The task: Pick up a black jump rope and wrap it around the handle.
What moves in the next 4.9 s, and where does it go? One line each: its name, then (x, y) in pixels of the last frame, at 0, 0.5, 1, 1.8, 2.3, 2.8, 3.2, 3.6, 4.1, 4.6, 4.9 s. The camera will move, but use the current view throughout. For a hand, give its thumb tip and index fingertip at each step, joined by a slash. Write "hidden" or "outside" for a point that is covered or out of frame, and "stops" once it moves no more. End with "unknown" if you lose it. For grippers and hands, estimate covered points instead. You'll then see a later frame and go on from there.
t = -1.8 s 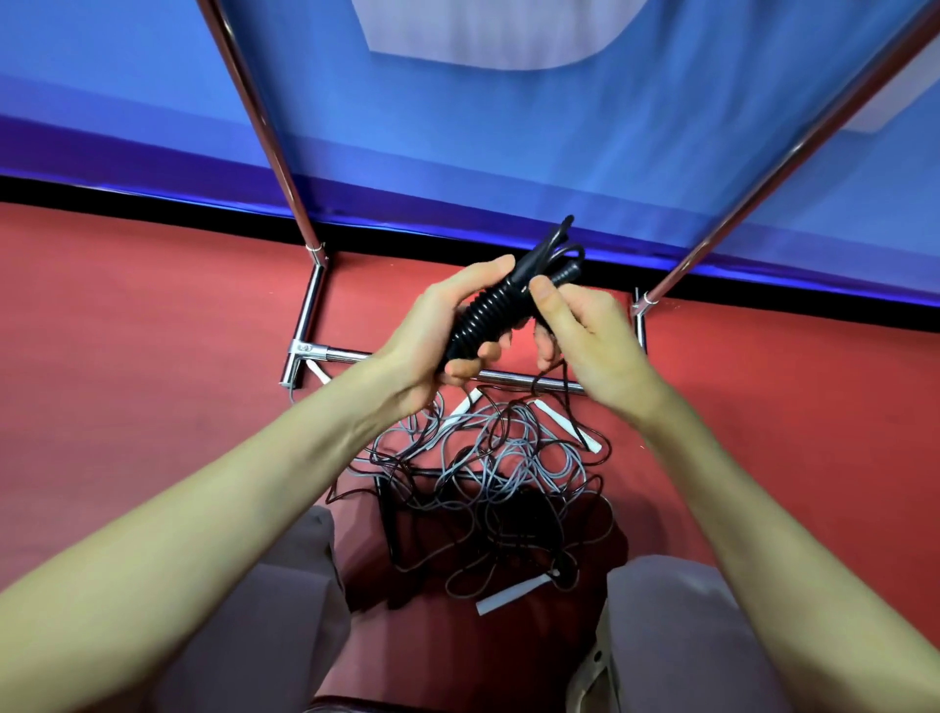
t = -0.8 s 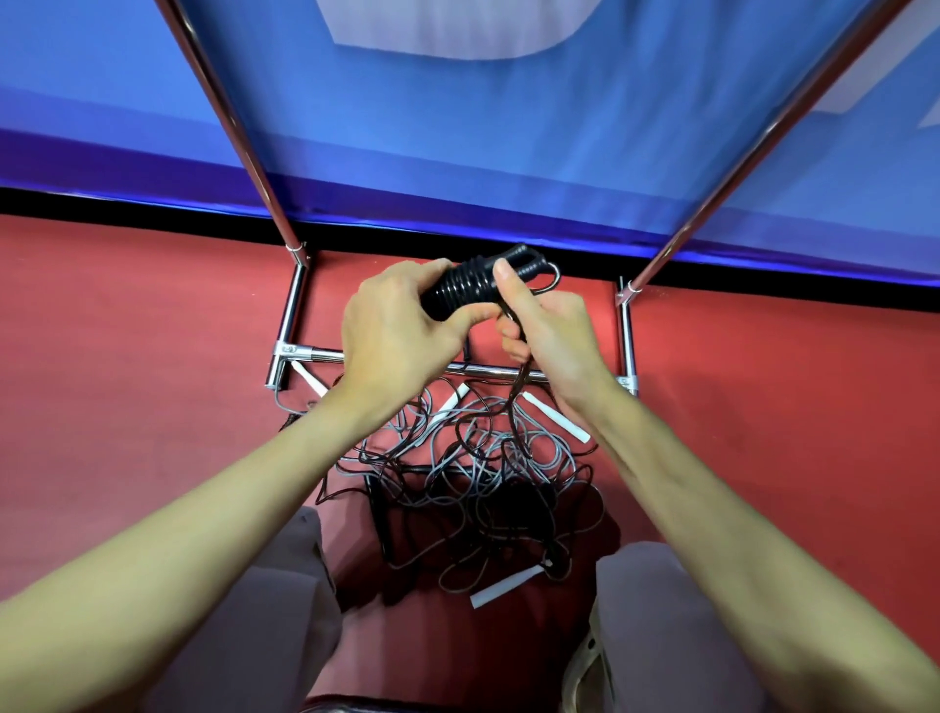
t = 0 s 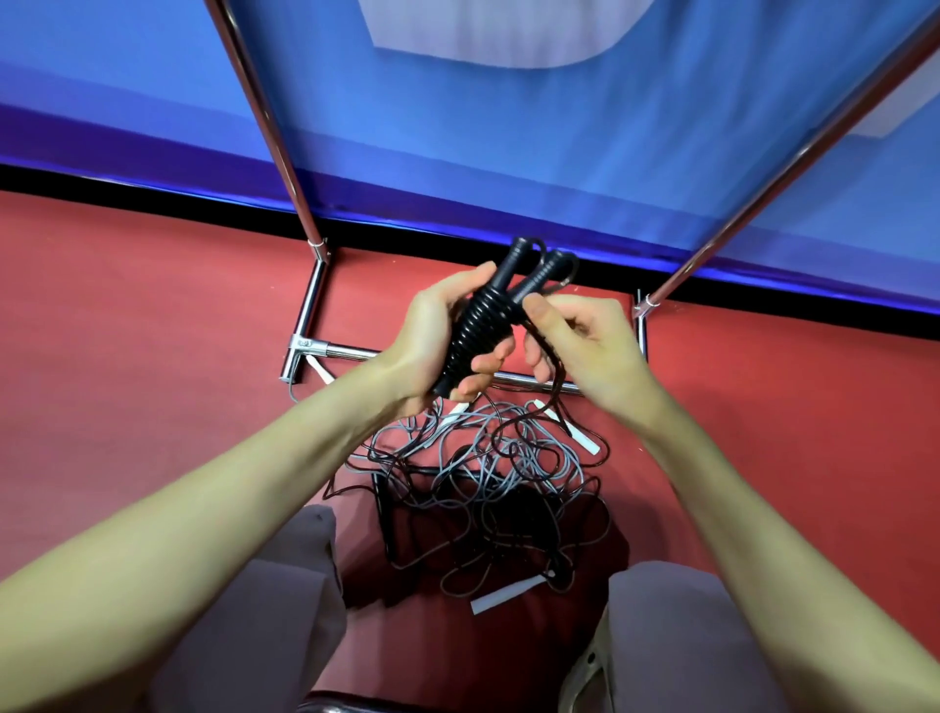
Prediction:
coiled black jump rope: (483, 320) (448, 278) (481, 307) (496, 326) (525, 319) (534, 322) (520, 336) (501, 336) (494, 333) (440, 287) (461, 311)
left hand: (498, 266)/(505, 355) (457, 214)/(462, 271) (471, 279)/(508, 290) (508, 347)/(479, 314) (508, 321)/(496, 306) (496, 317)/(507, 320) (547, 356)/(537, 379) (517, 291)/(534, 368) (514, 282)/(515, 367) (435, 237)/(456, 296) (458, 258)/(456, 335)
right hand: (527, 293)/(524, 349) (535, 298)/(523, 326) (561, 300)/(550, 335) (528, 324)/(522, 360) (552, 291)/(521, 352) (545, 281)/(559, 331) (552, 283)/(559, 329) (530, 275)/(503, 323) (543, 271)/(522, 352) (522, 311)/(515, 338) (515, 326)/(518, 364)

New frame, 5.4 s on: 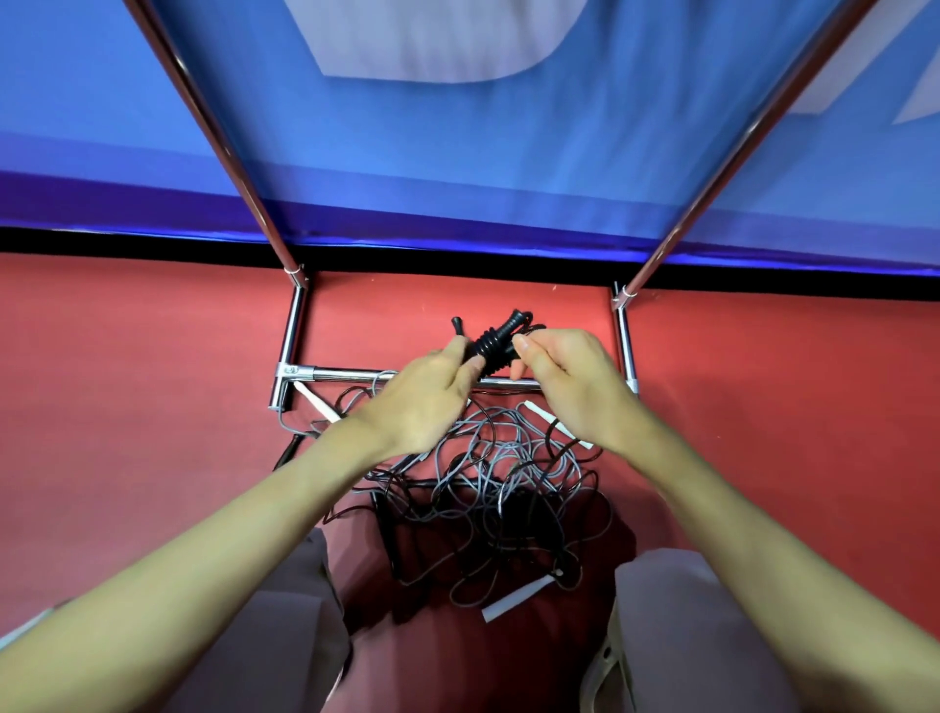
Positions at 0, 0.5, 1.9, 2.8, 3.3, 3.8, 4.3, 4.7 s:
coiled black jump rope: (489, 348) (481, 337) (471, 371) (442, 323) (458, 326) (503, 362) (476, 360) (459, 369)
left hand: (479, 355)/(474, 369) (464, 363)/(466, 304) (481, 307)/(497, 392) (444, 274)/(463, 326) (438, 281)/(417, 362) (502, 379)/(487, 345) (502, 334)/(492, 357) (480, 296)/(503, 386)
right hand: (518, 334)/(514, 380) (510, 301)/(499, 374) (493, 317)/(510, 341) (495, 307)/(491, 343) (490, 336)/(477, 371) (507, 304)/(529, 382) (511, 298)/(517, 332) (477, 313)/(492, 350)

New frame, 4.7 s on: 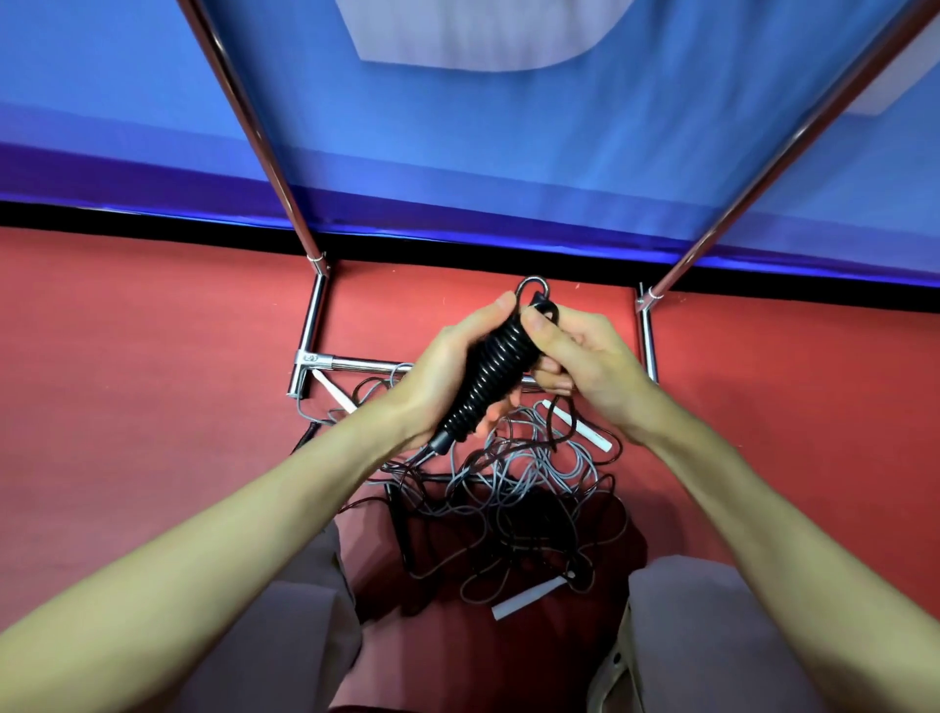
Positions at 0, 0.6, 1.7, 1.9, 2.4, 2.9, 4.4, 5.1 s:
coiled black jump rope: (493, 368) (415, 286) (496, 413) (501, 425) (510, 448) (459, 347) (524, 334) (492, 351)
left hand: (518, 293)/(540, 387) (396, 214)/(437, 283) (525, 433)/(469, 417) (531, 435)/(462, 428) (558, 420)/(516, 463) (467, 294)/(480, 368) (555, 366)/(516, 353) (501, 283)/(531, 373)
right hand: (515, 311)/(529, 349) (521, 319)/(500, 338) (517, 365)/(532, 409) (508, 372)/(539, 409) (555, 297)/(568, 373) (546, 313)/(526, 339) (547, 291)/(518, 313) (547, 259)/(515, 351)

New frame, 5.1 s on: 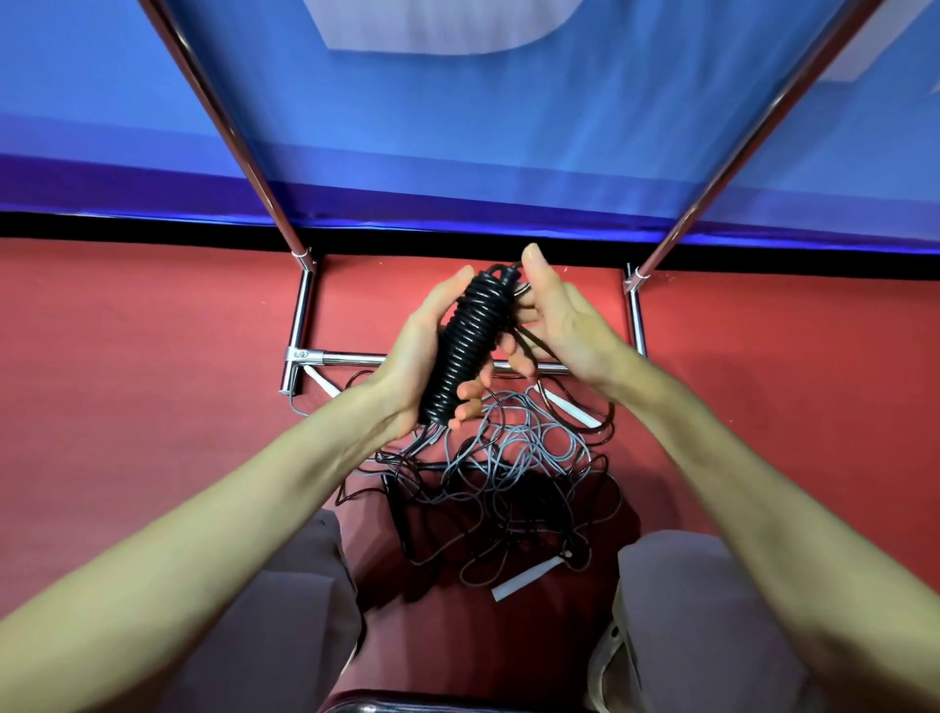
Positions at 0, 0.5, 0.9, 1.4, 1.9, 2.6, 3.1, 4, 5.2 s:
coiled black jump rope: (470, 338) (472, 339) (513, 345) (519, 350) (501, 342) (491, 321) (503, 317) (464, 317) (485, 318)
left hand: (476, 270)/(508, 357) (480, 268)/(493, 353) (521, 324)/(470, 369) (504, 370)/(501, 322) (507, 388)/(478, 337) (479, 336)/(461, 318) (489, 354)/(470, 325) (467, 245)/(500, 340) (477, 247)/(510, 329)
right hand: (519, 243)/(493, 337) (515, 331)/(516, 346) (522, 298)/(514, 353) (522, 314)/(514, 374) (501, 286)/(522, 340) (493, 271)/(532, 316) (512, 274)/(548, 310) (523, 281)/(487, 308) (544, 260)/(526, 265)

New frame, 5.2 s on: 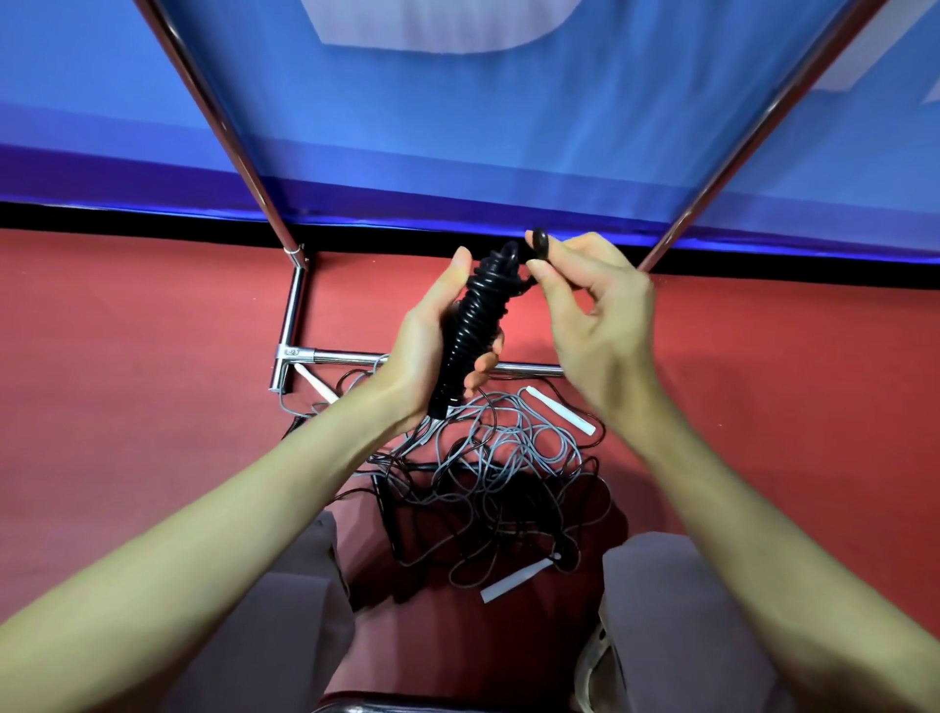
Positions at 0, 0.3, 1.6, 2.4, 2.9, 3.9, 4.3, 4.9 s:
coiled black jump rope: (476, 320) (479, 315) (459, 359) (464, 315) (466, 312) (441, 333) (432, 344) (466, 227)
left hand: (469, 248)/(501, 332) (471, 244)/(510, 319) (518, 289)/(496, 359) (525, 316)/(464, 354) (523, 318)/(441, 348) (504, 320)/(493, 318) (522, 335)/(504, 348) unknown
right hand: (536, 262)/(519, 267) (540, 266)/(523, 242) (523, 285)/(523, 311) (513, 288)/(496, 288) (513, 283)/(512, 300) (519, 303)/(501, 273) (539, 289)/(536, 292) unknown

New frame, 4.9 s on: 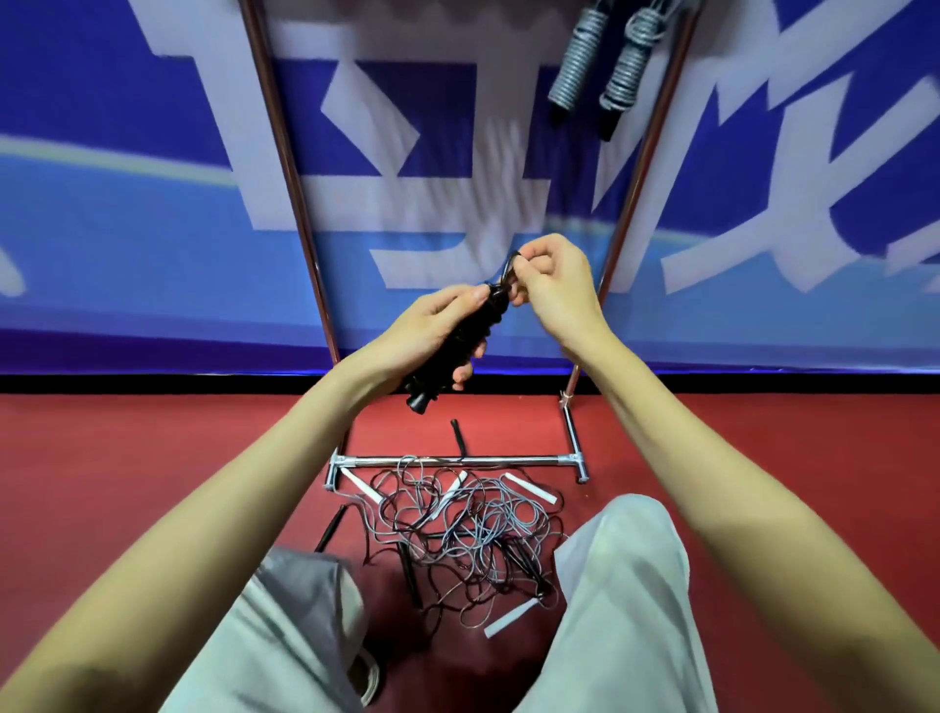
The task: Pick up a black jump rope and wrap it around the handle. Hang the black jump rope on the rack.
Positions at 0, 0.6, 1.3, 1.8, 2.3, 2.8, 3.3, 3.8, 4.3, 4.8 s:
coiled black jump rope: (458, 343) (481, 217) (496, 89) (501, 82) (507, 85) (507, 85) hidden hidden hidden hidden
loose black jump rope: hidden hidden hidden hidden hidden (434, 509) (434, 509) (454, 511) (459, 493) (459, 429)
left hand: (488, 288)/(498, 314) (523, 127)/(522, 159) outside/(530, 3) outside/(537, 7) (462, 80)/(470, 85) (414, 325)/(422, 323) (415, 487)/(419, 482) (452, 516)/(454, 513) (446, 507)/(454, 505) (435, 446)/(434, 458)
right hand: (523, 263)/(521, 262) (550, 108)/(545, 103) outside outside (561, 29)/outside (498, 334)/(513, 313) (479, 502)/(486, 482) (482, 529)/(480, 497) (470, 479)/(471, 485) (491, 403)/(493, 406)

